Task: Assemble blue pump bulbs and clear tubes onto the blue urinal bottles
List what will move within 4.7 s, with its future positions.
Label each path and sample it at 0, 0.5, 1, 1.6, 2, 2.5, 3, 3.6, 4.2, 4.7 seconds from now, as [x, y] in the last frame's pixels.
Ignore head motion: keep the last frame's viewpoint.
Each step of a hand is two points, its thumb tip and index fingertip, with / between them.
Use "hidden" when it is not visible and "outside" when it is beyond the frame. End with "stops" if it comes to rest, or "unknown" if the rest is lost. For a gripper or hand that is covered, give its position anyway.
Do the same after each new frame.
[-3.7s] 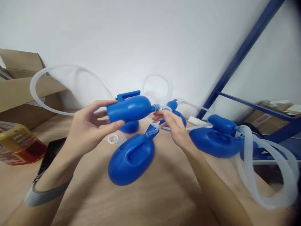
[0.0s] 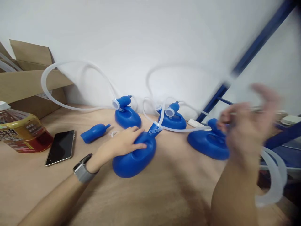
blue urinal bottle: [135, 154] [124, 155] [126, 156] [126, 159] [121, 165] [118, 166] [118, 169] [117, 175] [109, 166] [109, 166]
blue pump bulb with handle: [95, 132] [95, 132] [95, 132] [95, 132] [95, 132] [95, 132] [95, 132] [95, 132] [94, 135] [99, 120]
clear tube with strap cap: [174, 65] [177, 107] [178, 107] [173, 107] [177, 106] [175, 106] stops
white plastic ring: [115, 134] [115, 134] [115, 134] [115, 134] [115, 134] [115, 134] [115, 134] [115, 134] [115, 134] [117, 126]
white plastic ring: [158, 126] [150, 129] [151, 131] [151, 134] [151, 135] [149, 135] [151, 137] [147, 132] [133, 139] [133, 139]
left hand: [145, 141]/[144, 130] [142, 135]/[141, 133] [143, 134]/[140, 136] [147, 146]/[142, 136] [144, 150]/[141, 137] [142, 152]/[138, 139] [142, 154]/[137, 145] [141, 159]/[138, 150] [115, 129]/[116, 121] [106, 118]/[102, 106]
right hand: [218, 105]/[224, 93] [177, 139]/[183, 130] [144, 137]/[142, 135] [158, 119]/[162, 125] [159, 136]/[158, 134] [144, 133]/[148, 137] [146, 130]/[149, 137] [145, 127]/[148, 129] [125, 135]/[123, 131] [114, 130]/[113, 120]

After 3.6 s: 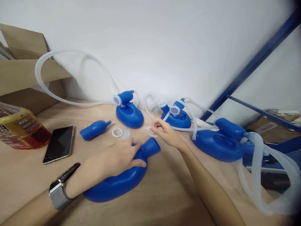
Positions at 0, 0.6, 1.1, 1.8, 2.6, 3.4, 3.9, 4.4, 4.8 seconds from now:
blue urinal bottle: [119, 177] [110, 167] [110, 167] [110, 167] [110, 167] [110, 167] [111, 169] [113, 170] [114, 169]
blue pump bulb with handle: [95, 130] [94, 133] [99, 117] [119, 108] [116, 108] [106, 134] stops
white plastic ring: [117, 132] [117, 132] [119, 124] [143, 104] [149, 103] [116, 139] stops
white plastic ring: [151, 132] [136, 137] [135, 137] [135, 138] [135, 138] [135, 138] [153, 124] [153, 145] [152, 144]
left hand: [145, 161]/[141, 150] [117, 127]/[117, 118] [106, 114]/[102, 101] [113, 100]/[110, 95] [124, 120]/[111, 91] [113, 120]/[106, 126] [127, 158]/[127, 140] [128, 162]/[132, 144] [127, 164]/[140, 144]
right hand: [149, 126]/[153, 128] [127, 133]/[125, 129] [116, 128]/[115, 117] [145, 108]/[134, 91] [133, 112]/[138, 80] [144, 139]/[138, 131] [151, 131]/[143, 119] [149, 150]/[143, 136] [138, 157]/[141, 132]

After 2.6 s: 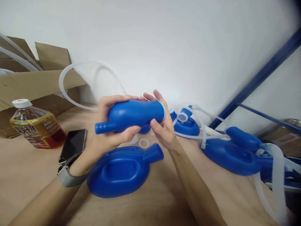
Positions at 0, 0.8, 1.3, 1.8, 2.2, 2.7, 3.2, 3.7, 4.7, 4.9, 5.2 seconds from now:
blue pump bulb with handle: [135, 115] [115, 138] [116, 137] [116, 137] [116, 137] [116, 137] [116, 137] [121, 124] [150, 134] [150, 129] [136, 104]
white plastic ring: [163, 111] [123, 144] [124, 143] [125, 143] [125, 143] [125, 143] [125, 143] [134, 128] [171, 128] [169, 125] [152, 92]
white plastic ring: [144, 143] [144, 143] [163, 130] [162, 151] [162, 150] [162, 152] [164, 150] stops
clear cap with strap: [134, 140] [134, 140] [134, 140] [134, 140] [134, 140] [134, 140] [134, 140] [137, 133] [174, 129] [172, 125] [153, 91]
left hand: [141, 126]/[129, 99] [122, 125]/[115, 130] [137, 163]/[136, 145] [137, 167]/[140, 149] [136, 169]/[148, 149] [139, 170]/[149, 149] [105, 142]/[115, 127] [122, 131]/[121, 120] [154, 143]/[149, 122] [153, 139]/[149, 120] [144, 111]/[131, 100]
right hand: [149, 119]/[152, 89] [151, 145]/[146, 137] [160, 137]/[152, 125] [158, 156]/[152, 142] [147, 163]/[150, 138] [149, 160]/[150, 140] [153, 136]/[146, 131] [139, 133]/[138, 135] [166, 114]/[150, 113] [171, 113]/[154, 103] [166, 119]/[166, 109]

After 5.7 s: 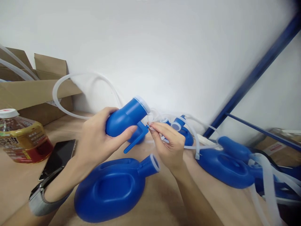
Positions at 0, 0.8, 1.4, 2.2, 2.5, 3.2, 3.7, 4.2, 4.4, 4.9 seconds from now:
blue urinal bottle: [111, 189] [111, 189] [111, 189] [111, 189] [111, 189] [115, 194] [117, 190] [118, 189] [116, 191] [113, 196]
blue pump bulb with handle: [126, 117] [124, 117] [121, 117] [123, 121] [114, 145] [117, 145] stops
clear tube with strap cap: [188, 122] [188, 122] [188, 122] [188, 122] [188, 122] [186, 127] [183, 120] [175, 124] [174, 125] [179, 127]
white plastic ring: [142, 105] [138, 106] [136, 107] [135, 116] [124, 144] [129, 142] stops
clear cap with strap: [144, 105] [140, 105] [139, 106] [138, 115] [126, 145] [129, 142] stops
left hand: [133, 124]/[120, 113] [132, 123]/[119, 113] [130, 122]/[117, 114] [129, 127]/[117, 123] [122, 144]/[110, 144] [140, 186]/[142, 151] [143, 192]/[147, 163] [144, 187]/[148, 163] [144, 186]/[146, 166] [146, 184]/[147, 166]
right hand: [153, 128]/[145, 126] [154, 125]/[151, 123] [147, 130]/[140, 127] [147, 132]/[142, 132] [154, 145]/[151, 135] [167, 139]/[168, 149] [154, 145]/[149, 154] [151, 149]/[139, 152] [151, 147]/[138, 148] [153, 149]/[142, 149]

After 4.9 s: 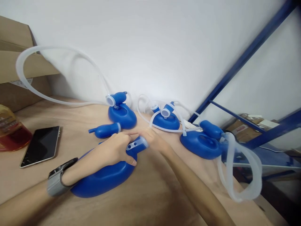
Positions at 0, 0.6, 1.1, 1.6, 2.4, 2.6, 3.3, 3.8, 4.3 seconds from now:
blue urinal bottle: [104, 172] [100, 173] [105, 164] [105, 167] [105, 168] [106, 166] [108, 175] [81, 181] [92, 168]
clear tube with strap cap: [167, 110] [165, 109] [162, 107] [159, 105] [162, 105] [163, 106] [168, 108] [162, 111] [148, 115]
white plastic ring: [144, 142] [145, 139] [146, 139] [146, 139] [147, 140] [147, 141] [144, 140] [132, 148] [129, 169]
left hand: [136, 160]/[137, 146] [136, 143]/[139, 139] [135, 142]/[131, 145] [131, 141]/[130, 146] [131, 145]/[141, 136] [137, 146]/[147, 133] [136, 143]/[143, 134] [113, 159]/[133, 139] [113, 163]/[131, 140]
right hand: [143, 132]/[132, 133] [137, 151]/[147, 140] [136, 149]/[148, 143] [136, 143]/[150, 139] [136, 151]/[146, 135] [138, 151]/[145, 137] [137, 150]/[141, 135] [159, 112]/[157, 110] [145, 132]/[140, 122]

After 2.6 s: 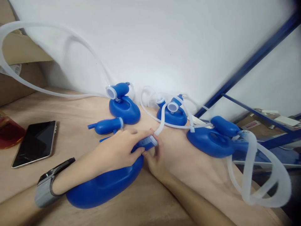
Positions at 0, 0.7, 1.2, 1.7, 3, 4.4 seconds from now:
blue urinal bottle: [106, 178] [107, 185] [78, 192] [93, 173] [110, 177] [110, 177]
blue pump bulb with handle: [108, 127] [108, 127] [108, 127] [108, 127] [108, 127] [113, 95]
clear tube with strap cap: [174, 100] [178, 102] [170, 105] [155, 110] [148, 120] [180, 146]
white plastic ring: [121, 123] [121, 123] [121, 123] [121, 123] hidden [115, 84]
white plastic ring: [153, 140] [149, 138] [136, 149] [135, 173] hidden [128, 215]
clear cap with strap: [122, 123] [122, 123] [122, 123] [122, 123] hidden [116, 80]
left hand: [142, 147]/[154, 131] [141, 143]/[150, 132] [116, 163]/[138, 138] [115, 168]/[136, 139] [162, 130]/[165, 112] [118, 102]/[109, 80]
right hand: [142, 150]/[151, 135] [142, 149]/[147, 133] [166, 106]/[163, 104] [152, 130]/[145, 119] [155, 89]/[156, 88] [150, 111]/[147, 108]

